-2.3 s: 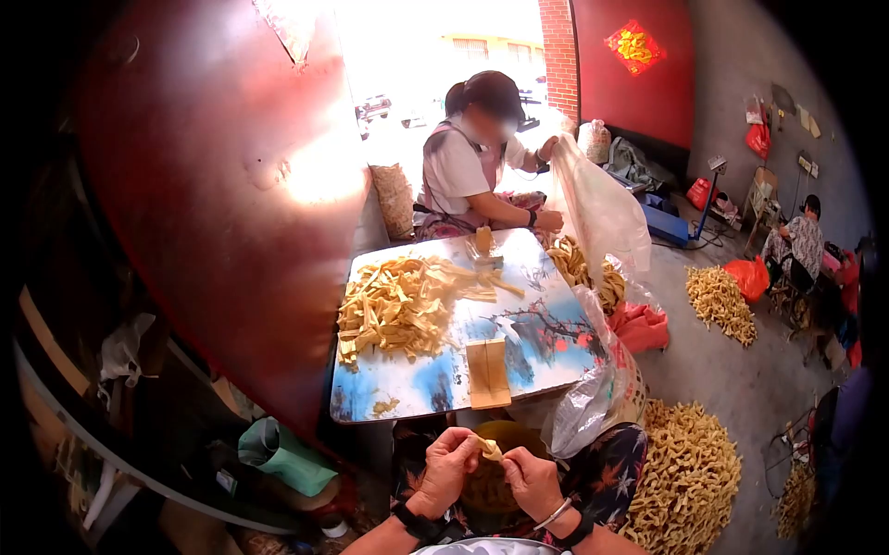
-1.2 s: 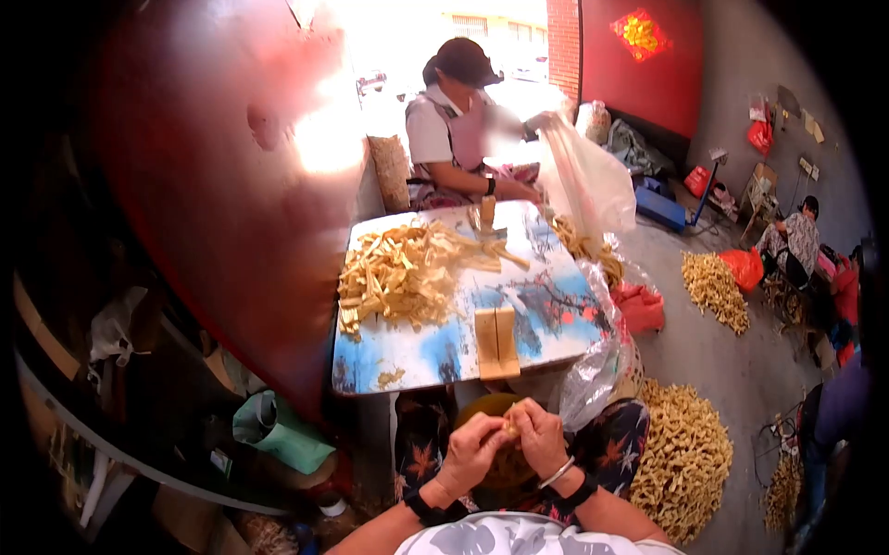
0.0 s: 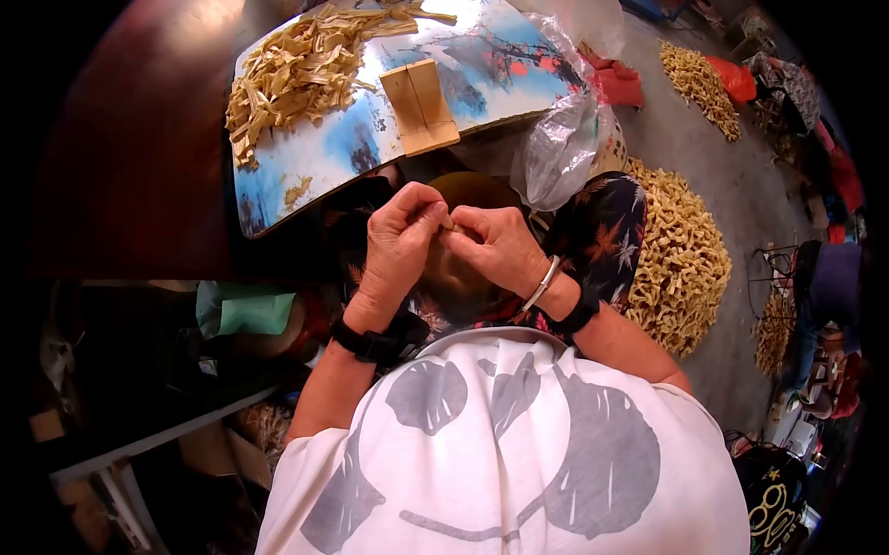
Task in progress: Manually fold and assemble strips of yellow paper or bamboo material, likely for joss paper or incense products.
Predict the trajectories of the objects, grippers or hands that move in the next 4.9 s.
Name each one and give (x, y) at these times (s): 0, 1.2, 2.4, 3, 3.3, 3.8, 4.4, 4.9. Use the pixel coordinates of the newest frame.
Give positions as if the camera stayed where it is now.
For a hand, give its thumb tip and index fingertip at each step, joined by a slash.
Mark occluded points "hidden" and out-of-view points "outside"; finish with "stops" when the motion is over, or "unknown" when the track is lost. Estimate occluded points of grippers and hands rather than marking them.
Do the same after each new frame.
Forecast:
yellow strip: (447, 226) (429, 80) hidden hidden (446, 240) (404, 245) (416, 211) (442, 218)
left hand: (441, 210)/(443, 211) (390, 94)/(389, 100) (479, 241)/(481, 230) (464, 244)/(459, 238) (436, 237)/(429, 230) (389, 245)/(389, 247) (393, 233)/(406, 220) (422, 231)/(425, 232)
right hand: (446, 238)/(457, 233) (437, 88)/(447, 88) (502, 214)/(489, 227) (481, 230)/(476, 224) (458, 237)/(446, 232) (406, 244)/(409, 241) (399, 226)/(406, 212) (448, 214)/(455, 212)

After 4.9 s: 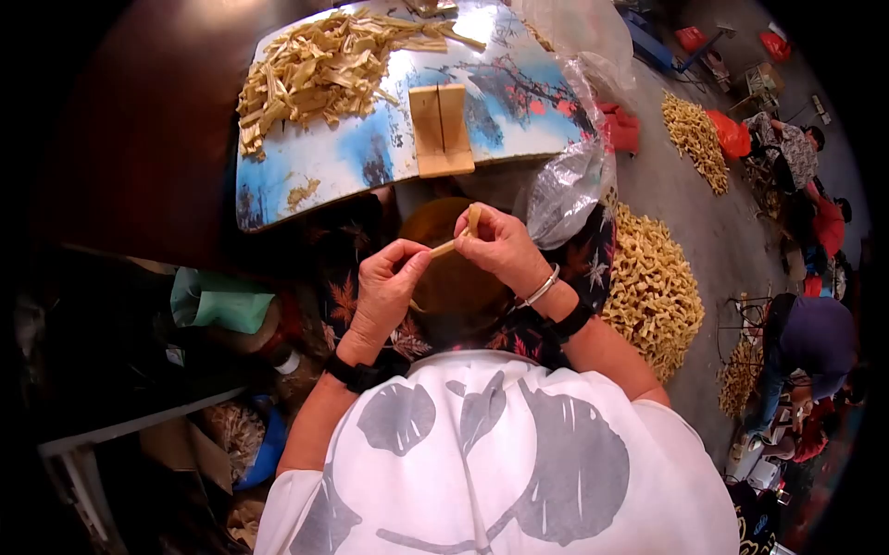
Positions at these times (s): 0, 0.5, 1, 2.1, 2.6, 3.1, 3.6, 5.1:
yellow strip: (450, 244) (447, 109) (417, 113) (448, 227) (470, 230) (493, 232) (475, 251) (459, 227)
left hand: (428, 254)/(431, 255) (423, 110)/(423, 114) (405, 114)/(409, 122) (440, 237)/(446, 234) (453, 250)/(454, 249) (470, 261)/(477, 264) (465, 250)/(473, 235) (455, 247)/(454, 236)
right hand: (457, 241)/(463, 240) (462, 109)/(467, 106) (468, 117)/(467, 111) (454, 236)/(452, 215) (455, 238)/(447, 229) (482, 268)/(483, 254) (478, 239)/(475, 237) (461, 219)/(461, 222)

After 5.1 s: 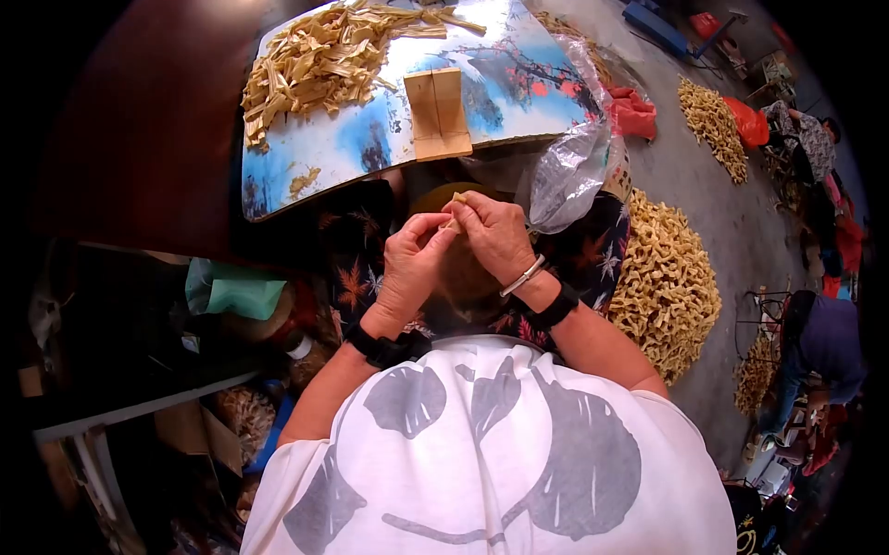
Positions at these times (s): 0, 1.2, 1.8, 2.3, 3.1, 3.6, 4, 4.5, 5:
yellow strip: (456, 211) (434, 91) (418, 144) (456, 250) (457, 237) (458, 229) (446, 221) (458, 204) (455, 174)
left hand: (452, 231)/(452, 220) (409, 96)/(409, 102) (414, 151)/(419, 146) (448, 230)/(458, 234) (452, 243)/(461, 220) (453, 240)/(449, 237) (425, 222)/(428, 213) (451, 236)/(459, 238) (434, 190)/(437, 198)
right hand: (456, 202)/(458, 205) (457, 84)/(463, 87) (469, 158)/(480, 157) (454, 252)/(456, 246) (465, 238)/(462, 243) (466, 225)/(454, 236) (470, 230)/(471, 238) (456, 212)/(464, 204) (459, 164)/(456, 171)

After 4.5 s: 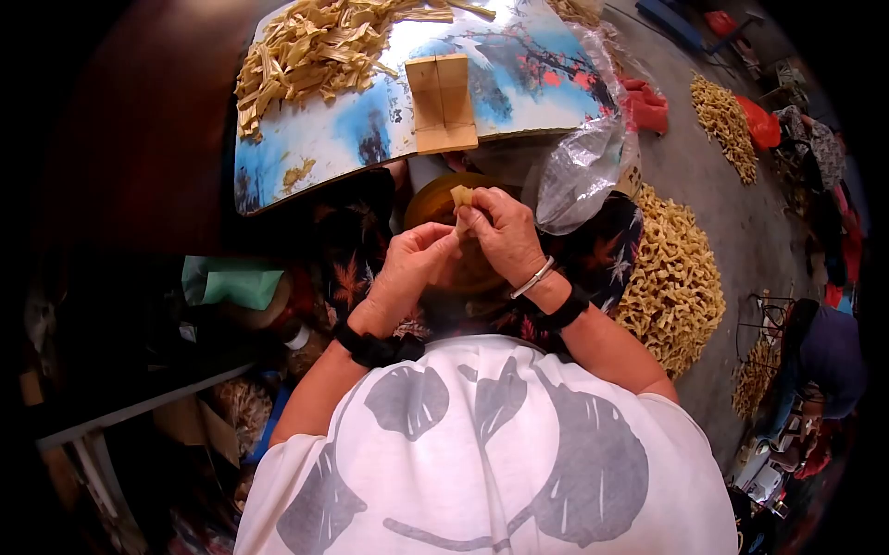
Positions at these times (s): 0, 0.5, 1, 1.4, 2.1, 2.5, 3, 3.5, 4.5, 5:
yellow strip: (461, 201) (459, 170) (452, 86) (474, 184) hidden hidden hidden hidden hidden hidden
long yellow strip: hidden hidden hidden hidden hidden hidden (783, 291) (720, 280) (556, 220) (449, 214)
left hand: (453, 236)/(461, 237) (436, 187)/(439, 196) (418, 84)/(416, 89) (349, 31)/(345, 18) (437, 257)/(443, 253) (466, 286)/(473, 281) (567, 251)/(599, 208) (700, 284)/(687, 308) (465, 239)/(463, 226) (457, 219)/(465, 213)
right hand: (459, 210)/(468, 201) (463, 160)/(460, 166) (467, 88)/(468, 81) (487, 184)/(487, 176) (621, 328)/(616, 330) (588, 331)/(591, 331) (795, 311)/(794, 294) (815, 339)/(835, 275) (623, 200)/(605, 172) (489, 243)/(494, 223)

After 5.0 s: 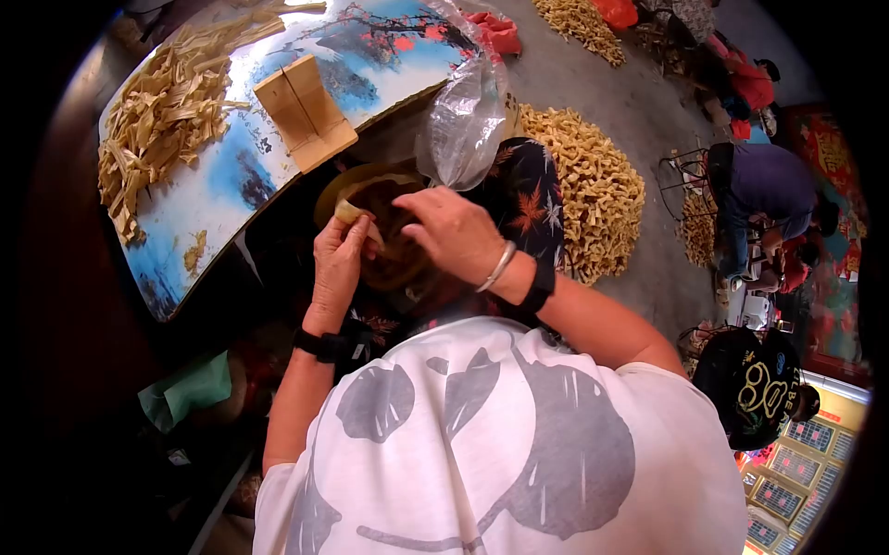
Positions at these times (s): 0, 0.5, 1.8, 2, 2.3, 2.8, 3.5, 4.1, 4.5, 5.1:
long yellow strip: (356, 218) (389, 243) (395, 254) (387, 258) (383, 253) (363, 259) (334, 267) (325, 260) (284, 271) (320, 261)
left hand: (366, 219)/(370, 209) (331, 233)/(348, 238) (381, 238)/(375, 227) (373, 249)/(364, 242) (368, 248)/(365, 242) (379, 264)/(356, 252) (326, 266)/(320, 274) (298, 270)/(301, 270) (300, 270)/(309, 270) (325, 278)/(322, 272)
right hand: (409, 227)/(406, 206) (432, 191)/(419, 195) (404, 239)/(404, 239) (389, 239)/(389, 235) (389, 230)/(370, 217) (365, 230)/(361, 223) (331, 262)/(322, 265) (341, 244)/(348, 244) (297, 283)/(305, 264) (310, 256)/(306, 255)

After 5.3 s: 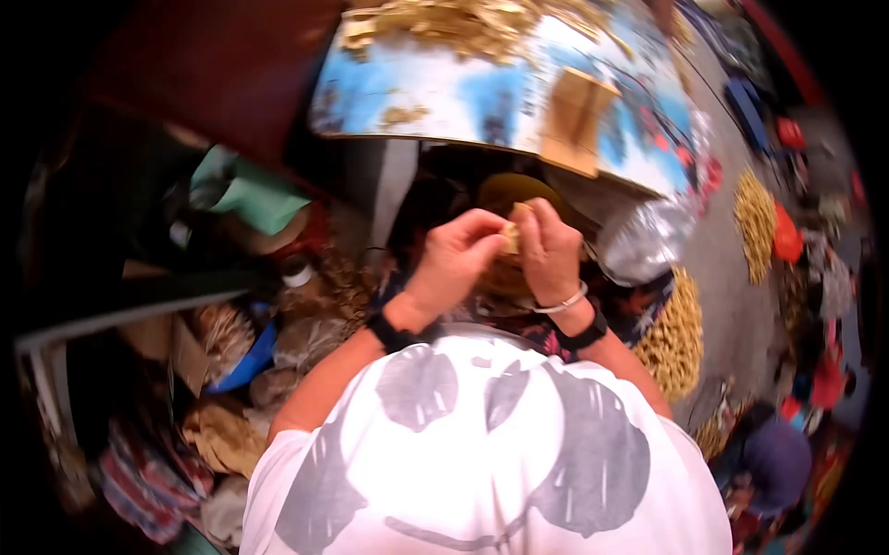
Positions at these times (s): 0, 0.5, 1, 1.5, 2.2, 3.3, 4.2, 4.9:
long yellow strip: (511, 236) (547, 223) (553, 240) (552, 238) (570, 226) (595, 182) (588, 185) (557, 89)
left hand: (502, 237)/(510, 232) (531, 242)/(528, 246) (545, 246)/(545, 254) (543, 247)/(534, 251) (554, 252)/(542, 269) (577, 204)/(567, 206) (572, 192)/(566, 207) (551, 90)/(553, 100)
right hand: (524, 210)/(523, 216) (531, 241)/(536, 229) (557, 222)/(555, 223) (567, 209)/(554, 225) (559, 229)/(555, 234) (588, 184)/(582, 188) (595, 179)/(584, 185) (612, 137)/(618, 136)

